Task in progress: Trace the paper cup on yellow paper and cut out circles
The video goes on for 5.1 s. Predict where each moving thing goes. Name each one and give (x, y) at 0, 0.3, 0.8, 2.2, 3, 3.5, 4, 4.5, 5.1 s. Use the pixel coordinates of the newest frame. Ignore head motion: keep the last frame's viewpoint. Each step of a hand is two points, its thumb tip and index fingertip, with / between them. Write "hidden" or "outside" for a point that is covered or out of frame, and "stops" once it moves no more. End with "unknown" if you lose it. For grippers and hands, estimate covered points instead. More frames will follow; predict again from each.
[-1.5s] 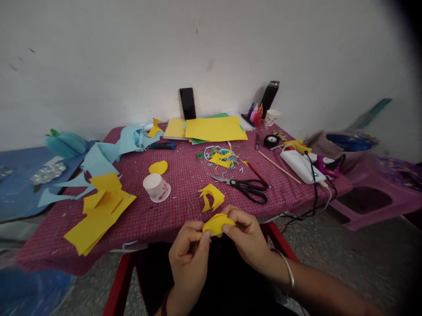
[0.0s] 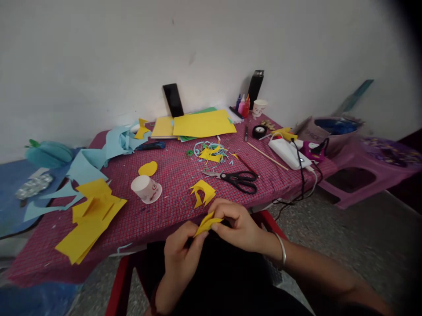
stack of folded yellow paper circles: (207, 225) (214, 234) (207, 220) (208, 218) (206, 214) (208, 240) (201, 233) (205, 236) (192, 224)
left hand: (205, 232)/(204, 241) (199, 246)/(212, 246) (204, 227)/(204, 241) (198, 226)/(206, 240) (195, 226)/(199, 236) (197, 244)/(203, 246) (198, 234)/(200, 237) (202, 231)/(199, 238) (189, 223)/(187, 232)
right hand: (212, 225)/(219, 230) (220, 227)/(221, 218) (208, 233)/(208, 224) (210, 216)/(219, 222) (209, 213)/(216, 220) (206, 230)/(202, 224) (210, 230)/(209, 234) (211, 227)/(215, 232) (195, 211)/(196, 215)

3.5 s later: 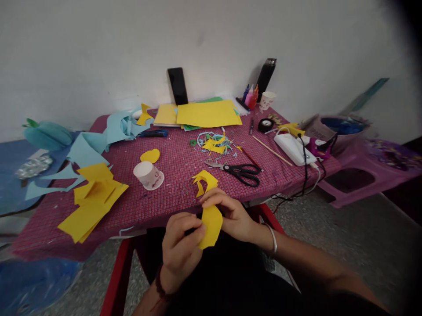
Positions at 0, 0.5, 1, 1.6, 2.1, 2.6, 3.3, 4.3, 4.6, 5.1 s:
stack of folded yellow paper circles: (211, 226) (204, 220) (207, 223) (195, 211) (98, 187) (118, 184) (115, 192) (189, 202) (191, 200) (190, 199)
creased yellow paper circle: (152, 155) (152, 155) (152, 155) (152, 155) (152, 155) (150, 155) (159, 142) (193, 198) stops
left hand: (199, 230)/(206, 232) (200, 221)/(202, 223) (204, 218)/(200, 225) (191, 210)/(189, 219) (106, 185)/(104, 185) (122, 183)/(122, 183) (121, 189)/(121, 190) (196, 204)/(196, 198) (195, 202)/(195, 196) (187, 196)/(195, 196)
right hand: (209, 217)/(206, 211) (213, 218)/(212, 221) (213, 215)/(217, 220) (199, 198)/(200, 202) (159, 149)/(160, 150) (156, 152)/(152, 156) (166, 142)/(170, 145) (201, 201)/(188, 193) stops

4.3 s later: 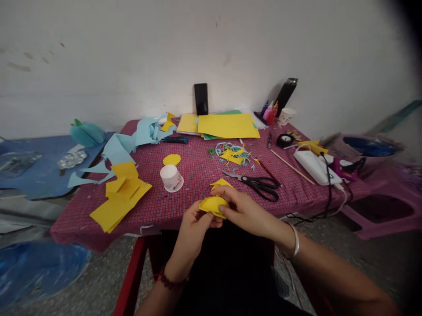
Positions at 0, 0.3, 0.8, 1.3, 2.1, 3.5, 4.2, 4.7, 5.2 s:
left hand: (218, 211)/(217, 205) (217, 208)/(216, 203) (209, 202)/(216, 202) (206, 199)/(209, 199) (205, 200)/(210, 198) (214, 210)/(211, 207) (213, 208)/(210, 207) (205, 209)/(203, 221) (214, 209)/(212, 209)
right hand: (222, 208)/(211, 198) (222, 206)/(210, 196) (221, 207)/(209, 196) (220, 203)/(213, 194) (220, 208)/(218, 203) (216, 214)/(221, 216) (219, 209)/(225, 216) (215, 212)/(219, 217) (215, 211)/(219, 218)

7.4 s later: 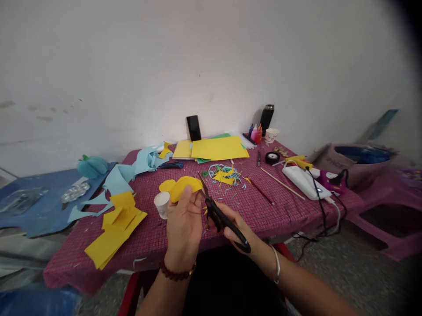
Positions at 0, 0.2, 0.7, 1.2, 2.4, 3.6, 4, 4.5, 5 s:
stack of folded yellow paper circles: (185, 187) (187, 188) (187, 189) (189, 189) (189, 189) (195, 193) (193, 192) (198, 192) (201, 197)
black-handled scissors: (217, 213) (217, 212) (216, 211) (217, 211) (218, 211) (222, 211) (222, 212) (227, 212) (230, 215)
left hand: (192, 187)/(183, 184) (194, 187)/(185, 184) (195, 188)/(186, 186) (197, 188)/(189, 186) (198, 189)/(190, 188) (201, 193)/(197, 192) (203, 194)/(195, 190) (207, 193)/(202, 189) (210, 198)/(207, 195)
right hand: (226, 235)/(207, 207) (225, 233)/(209, 206) (223, 232)/(209, 206) (223, 230)/(211, 205) (221, 229)/(211, 205) (225, 229)/(215, 204) (225, 229)/(216, 207) (233, 230)/(220, 209) (239, 235)/(223, 212)

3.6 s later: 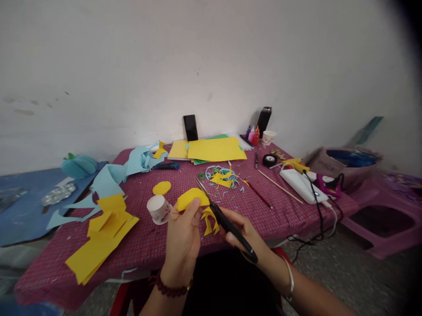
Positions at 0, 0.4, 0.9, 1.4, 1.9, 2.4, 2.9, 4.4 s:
stack of folded yellow paper circles: (193, 197) (191, 197) (196, 197) (199, 202) (204, 208) (203, 209) (201, 210) (206, 213)
black-handled scissors: (222, 217) (221, 218) (227, 218) (230, 221) (230, 224) (231, 225) (240, 219) (233, 229)
left hand: (200, 198)/(196, 196) (201, 199)/(193, 195) (206, 199)/(200, 194) (209, 203)/(205, 199) (214, 208)/(209, 205) (214, 210)/(209, 207) (211, 213)/(206, 208) (217, 216)/(213, 212)
right hand: (225, 239)/(213, 209) (226, 238)/(215, 212) (234, 239)/(219, 214) (240, 245)/(222, 218) (240, 247)/(223, 219) (242, 249)/(225, 223) (250, 240)/(231, 218) (247, 253)/(225, 227)

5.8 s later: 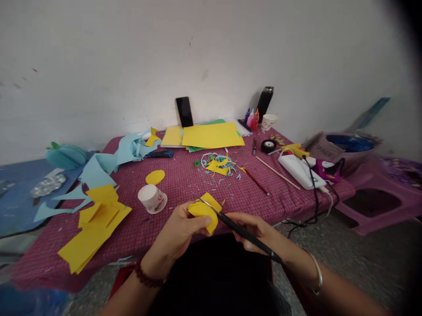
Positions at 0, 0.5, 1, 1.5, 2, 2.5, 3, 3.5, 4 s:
stack of folded yellow paper circles: (204, 213) (204, 213) (204, 215) (202, 214) (190, 212) (187, 218) (166, 211) (155, 211) (167, 209)
black-handled scissors: (232, 225) (233, 225) (235, 227) (234, 202) (235, 199) (238, 200) (234, 198) (242, 200) (197, 235)
left hand: (215, 219)/(211, 216) (213, 220)/(211, 217) (212, 222)/(209, 217) (211, 220)/(210, 212) (197, 212)/(189, 208) (195, 219)/(190, 216) (172, 210)/(165, 205) (161, 208)/(155, 207) (172, 209)/(164, 206)
right hand: (241, 250)/(222, 218) (243, 249)/(223, 219) (243, 248)/(225, 221) (244, 215)/(232, 198) (245, 205)/(235, 197) (197, 226)/(203, 224) (240, 205)/(232, 198) (255, 208)/(248, 198) (209, 262)/(194, 227)

